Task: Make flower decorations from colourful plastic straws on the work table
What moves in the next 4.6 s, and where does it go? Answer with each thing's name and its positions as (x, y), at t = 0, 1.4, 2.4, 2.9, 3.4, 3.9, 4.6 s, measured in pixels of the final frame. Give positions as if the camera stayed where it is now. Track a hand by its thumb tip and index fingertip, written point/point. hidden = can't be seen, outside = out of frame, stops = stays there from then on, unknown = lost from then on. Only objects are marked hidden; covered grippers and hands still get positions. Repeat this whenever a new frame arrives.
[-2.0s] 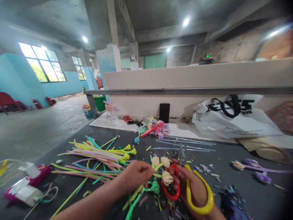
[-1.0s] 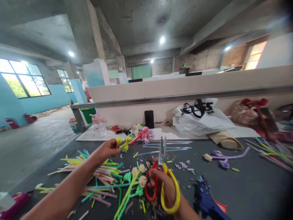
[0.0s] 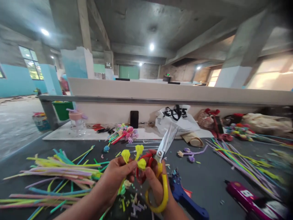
red and yellow handled scissors: (158, 165) (161, 159) (157, 161) (155, 162) (155, 162) (153, 163) (142, 163)
yellow flower sprig: (133, 159) (139, 161) (131, 157) (131, 158) (134, 160) (128, 151) (119, 135)
left hand: (139, 162)/(136, 172) (144, 169)/(145, 162) (139, 161)/(142, 159) (139, 158)/(139, 164) (133, 172)/(143, 157) (135, 155)/(134, 164) (126, 142)/(123, 147)
right hand: (148, 167)/(152, 153) (150, 159)/(156, 149) (147, 161)/(153, 149) (144, 163)/(150, 151) (149, 160)/(146, 152) (146, 159)/(146, 151) (144, 174)/(140, 156)

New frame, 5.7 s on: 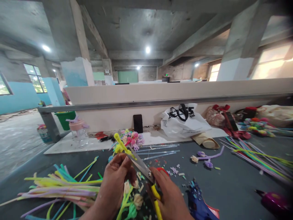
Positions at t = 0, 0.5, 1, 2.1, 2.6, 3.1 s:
red and yellow handled scissors: (152, 179) (152, 180) (156, 178) (152, 179) (169, 175) (169, 178)
yellow flower sprig: (123, 147) (123, 148) (125, 149) (124, 147) (147, 176) (163, 187)
left hand: (132, 156)/(132, 163) (135, 158)/(134, 165) (133, 155)/(132, 164) (134, 156)/(133, 163) (145, 171)/(148, 180) (153, 179)/(153, 191)
right hand: (153, 188)/(147, 171) (150, 186)/(148, 173) (153, 182)/(150, 167) (150, 185)/(148, 169) (160, 170)/(159, 161) (160, 173)/(159, 172)

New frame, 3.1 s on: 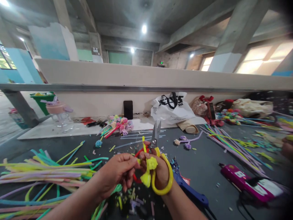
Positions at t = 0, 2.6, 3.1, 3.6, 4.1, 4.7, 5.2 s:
red and yellow handled scissors: (154, 158) (142, 164) (138, 163) (141, 163) (147, 160) stops
yellow flower sprig: (148, 165) (133, 173) (133, 179) (133, 167) (107, 120) (113, 117) (119, 140)
right hand: (146, 154)/(145, 152) (137, 163)/(133, 161) (135, 169)/(135, 176) (136, 159)/(136, 163) (143, 153)/(143, 148) stops

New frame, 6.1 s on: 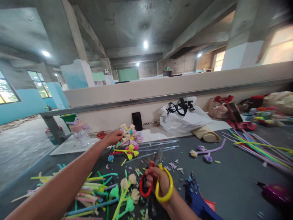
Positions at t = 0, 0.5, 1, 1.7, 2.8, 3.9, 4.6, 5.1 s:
cream flower sprig with lime stem: (126, 191) (126, 191) (126, 191) (126, 191) (137, 171) (125, 159) (120, 145) (120, 145)
cream flower sprig with cream stem: (125, 136) (132, 147) (141, 167) (120, 150) (116, 150) stops
left hand: (125, 138)/(124, 138) (131, 157)/(130, 161) (138, 175)/(140, 179) (122, 148)/(121, 148) (135, 176)/(131, 183) (123, 162)/(122, 166) (125, 160)/(122, 162) (111, 207)/(109, 215)
right hand: (151, 167)/(152, 163) (148, 168)/(147, 160) (146, 170)/(144, 174) (150, 165)/(149, 161) (152, 167)/(154, 171) (147, 168)/(145, 166) (147, 168)/(148, 163) (148, 169)/(149, 164)

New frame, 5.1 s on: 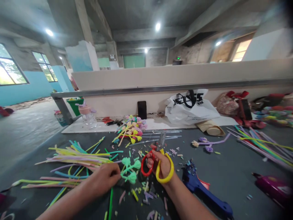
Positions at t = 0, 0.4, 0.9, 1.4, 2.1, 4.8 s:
mint green flower sprig: (127, 170) (141, 139) (145, 137) (146, 139) (150, 148) (129, 129)
left hand: (119, 176)/(117, 182) (138, 148)/(134, 150) (142, 144)/(140, 148) (142, 148)/(139, 153) (143, 151)/(142, 155) unknown
right hand: (153, 151)/(153, 147) (155, 150)/(154, 148) (153, 151)/(151, 158) (151, 153)/(147, 161) (160, 147)/(154, 150) (153, 151)/(154, 149)

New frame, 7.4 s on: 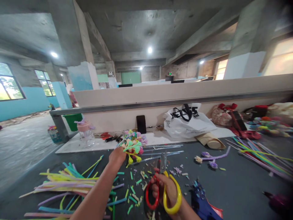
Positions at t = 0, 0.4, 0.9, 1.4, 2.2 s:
cream flower sprig with lime stem: (134, 145) (134, 139) (132, 143) stops
mint green flower sprig: (130, 145) (128, 134) (133, 140) (126, 135) (132, 139)
left hand: (126, 152)/(124, 150) (132, 144)/(131, 149) (132, 147)/(130, 152) (124, 145)/(123, 143) (134, 147)/(134, 149)
right hand: (156, 173)/(156, 170) (156, 172)/(154, 169) (159, 171)/(158, 166) (158, 171)/(157, 166) (159, 172)/(158, 163)

